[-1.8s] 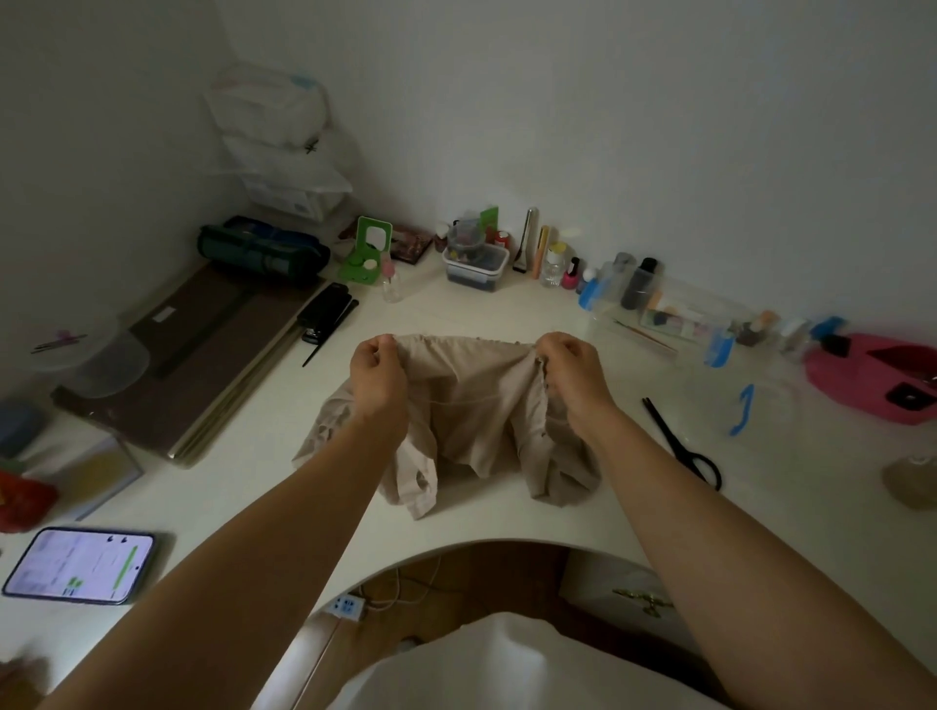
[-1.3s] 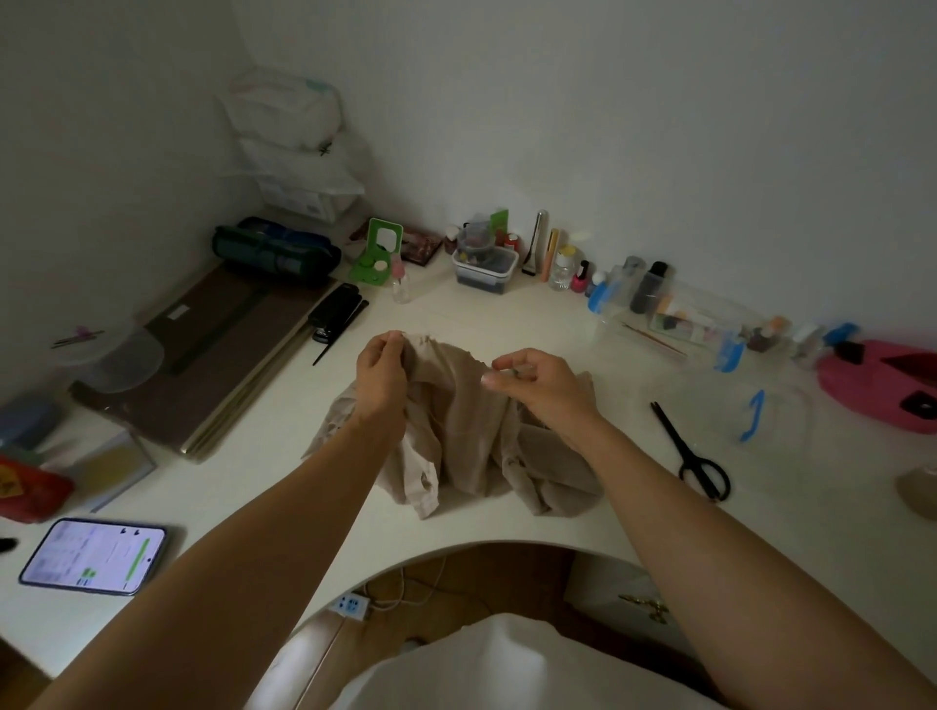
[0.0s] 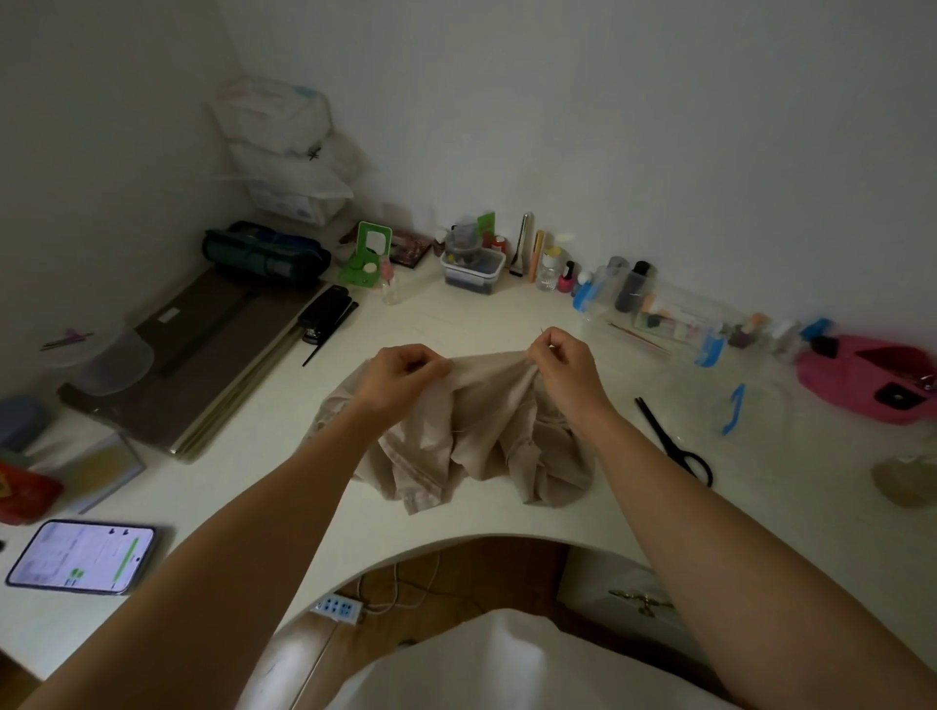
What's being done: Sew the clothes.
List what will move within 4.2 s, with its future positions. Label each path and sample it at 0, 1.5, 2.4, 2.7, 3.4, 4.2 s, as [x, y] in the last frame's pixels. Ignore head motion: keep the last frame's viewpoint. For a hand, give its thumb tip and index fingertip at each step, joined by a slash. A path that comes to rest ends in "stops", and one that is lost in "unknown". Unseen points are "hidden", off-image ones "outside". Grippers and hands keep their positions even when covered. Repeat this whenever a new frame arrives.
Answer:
left hand: [448, 359]/[450, 372] [442, 352]/[450, 362] [415, 340]/[418, 354] [418, 346]/[424, 357] [447, 352]/[447, 362] [444, 358]/[451, 366]
right hand: [531, 345]/[531, 360] [498, 361]/[497, 373] [527, 348]/[530, 364] [527, 346]/[531, 363] [530, 341]/[529, 354] [521, 345]/[516, 359]

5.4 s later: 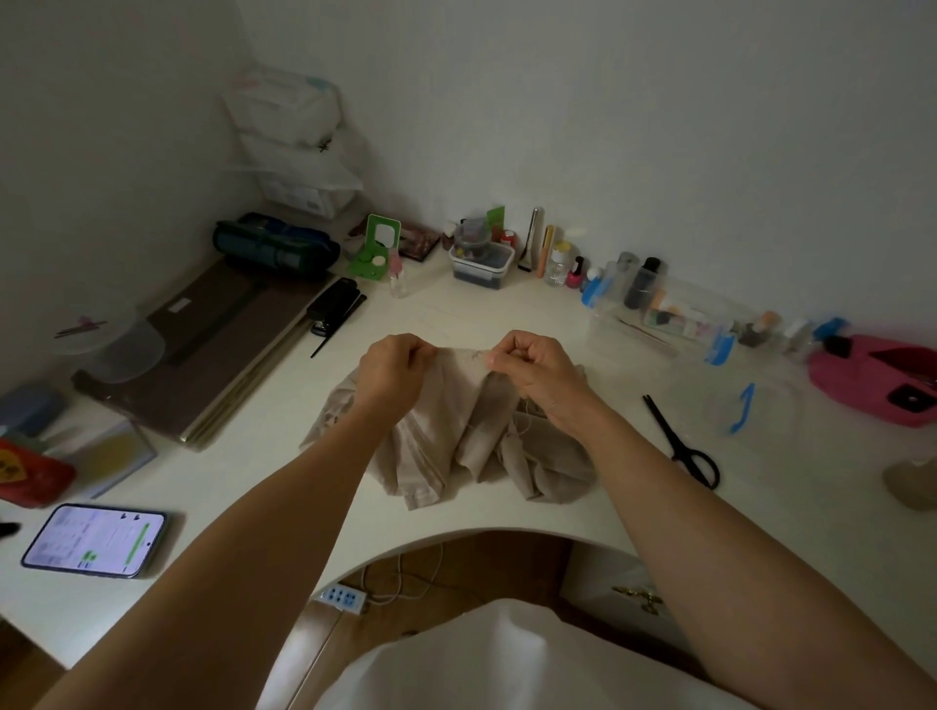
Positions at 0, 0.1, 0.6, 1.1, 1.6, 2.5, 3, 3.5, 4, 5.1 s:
sewing needle with thread: hidden hidden hidden hidden hidden hidden hidden [480, 362] [485, 367] [516, 368]
left hand: [425, 343]/[430, 352] [424, 340]/[429, 349] [460, 339]/[468, 336] [477, 349]/[480, 359] [461, 349]/[465, 359] [458, 342]/[475, 347] [468, 335]/[476, 354] [468, 338]/[471, 356] [470, 336]/[474, 355] [490, 363]/[495, 370]
right hand: [488, 359]/[493, 364] [489, 359]/[495, 363] [501, 351]/[503, 356] [498, 352]/[501, 359] [512, 343]/[509, 344] [511, 338]/[507, 345] [509, 335]/[535, 303] [475, 362]/[474, 362] [490, 384]/[484, 389] [525, 374]/[524, 378]

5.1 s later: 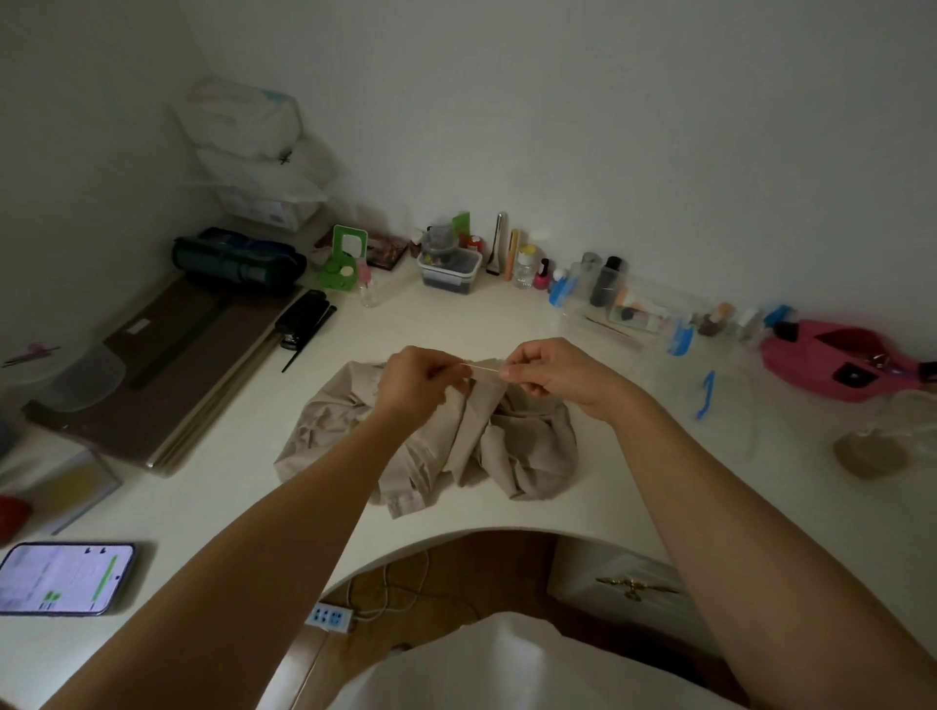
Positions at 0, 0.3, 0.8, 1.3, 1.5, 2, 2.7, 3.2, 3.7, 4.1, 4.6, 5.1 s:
sewing needle with thread: [489, 369] [518, 361] [518, 365] [580, 344] [574, 318] hidden hidden hidden hidden hidden hidden [514, 349]
left hand: [464, 366]/[469, 372] [424, 381]/[423, 371] [492, 363]/[495, 362] [436, 365]/[440, 370] [461, 391]/[464, 392] [370, 389]/[377, 381] [413, 388]/[410, 370] [435, 369]/[430, 365] [439, 343]/[441, 348] [438, 346]/[442, 351] [433, 346]/[441, 355] [430, 349]/[436, 359]
right hand: [499, 374]/[498, 378] [526, 358]/[527, 360] [521, 364]/[524, 368] [580, 340]/[582, 348] [585, 317]/[585, 316] [476, 333]/[460, 336] [440, 361]/[441, 365] [485, 344]/[479, 352] [502, 350]/[497, 357] [488, 359]/[499, 368] [482, 360]/[489, 368] [482, 362]/[480, 365]

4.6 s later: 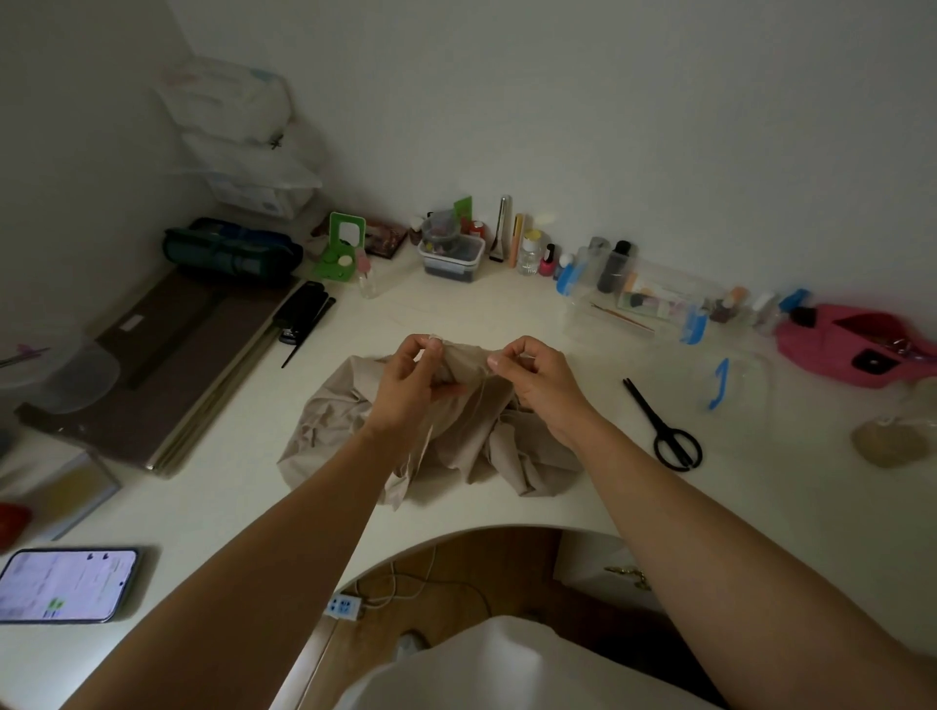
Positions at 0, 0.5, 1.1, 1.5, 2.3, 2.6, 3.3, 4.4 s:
sewing needle with thread: hidden [523, 343] hidden hidden [499, 342] [476, 358] [481, 363] [479, 369]
left hand: [439, 342]/[447, 352] [435, 346]/[442, 356] [466, 357]/[480, 332] [475, 365]/[472, 373] [455, 350]/[459, 356] [456, 353]/[465, 351] [456, 353]/[471, 353] [454, 361]/[457, 360]
right hand: [490, 355]/[497, 363] [490, 358]/[487, 361] [477, 370]/[470, 369] [479, 369]/[476, 368] [508, 360]/[495, 359] [493, 363]/[481, 358] [494, 366]/[478, 357] [494, 368]/[479, 369]

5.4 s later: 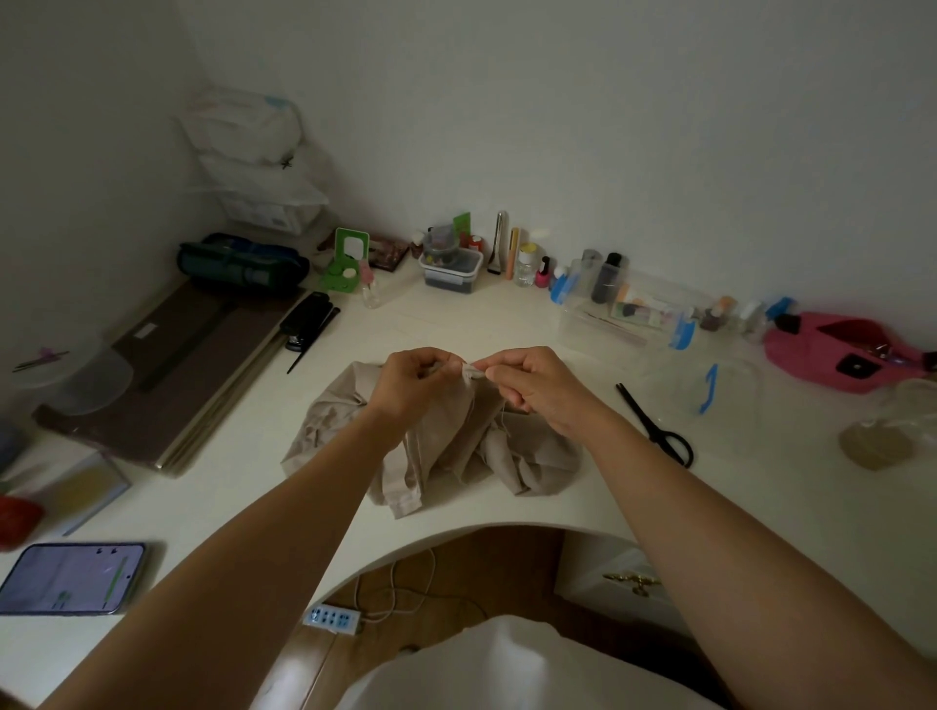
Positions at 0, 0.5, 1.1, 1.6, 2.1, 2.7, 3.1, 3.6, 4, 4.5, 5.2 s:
sewing needle with thread: [476, 369] [479, 366] [483, 365] [481, 365] [479, 362] [475, 360] [474, 359] [483, 358] [480, 358] [479, 353] [475, 350]

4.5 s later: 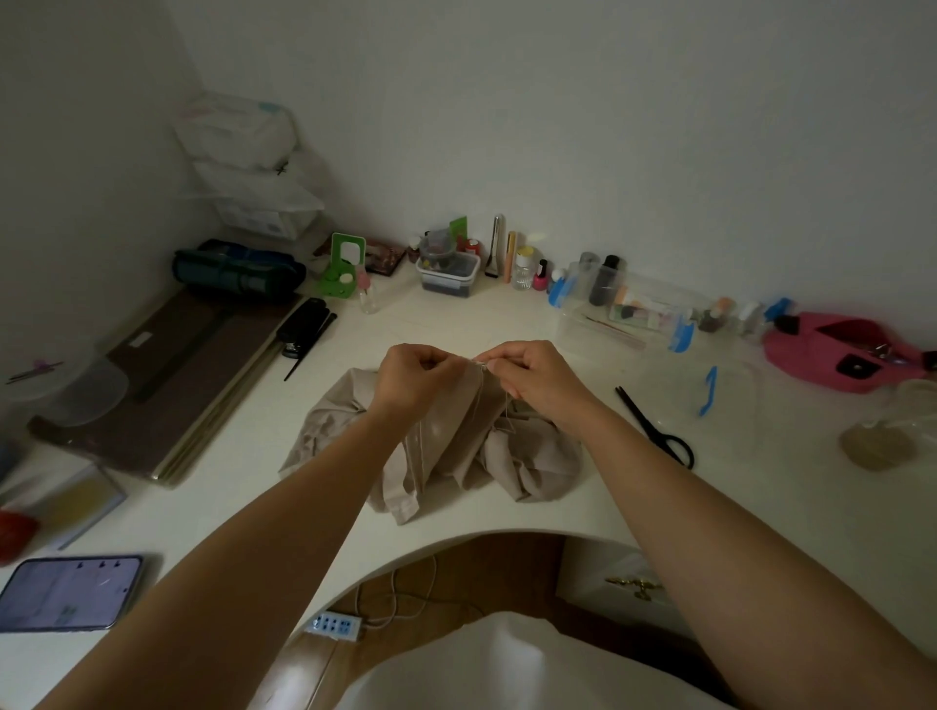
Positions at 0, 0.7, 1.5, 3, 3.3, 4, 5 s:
sewing needle with thread: [477, 360] [473, 357] [483, 350] [540, 277] [680, 326] [504, 335] [506, 356]
left hand: [461, 351]/[462, 358] [455, 352]/[464, 360] [467, 349]/[480, 357] [444, 350]/[452, 360] [424, 346]/[433, 355] [435, 349]/[444, 353] [430, 350]/[437, 357]
right hand: [492, 361]/[474, 363] [491, 363]/[470, 362] [486, 349]/[479, 350] [531, 274]/[524, 281] [665, 314]/[657, 315] [482, 334]/[483, 336] [482, 355]/[478, 363]

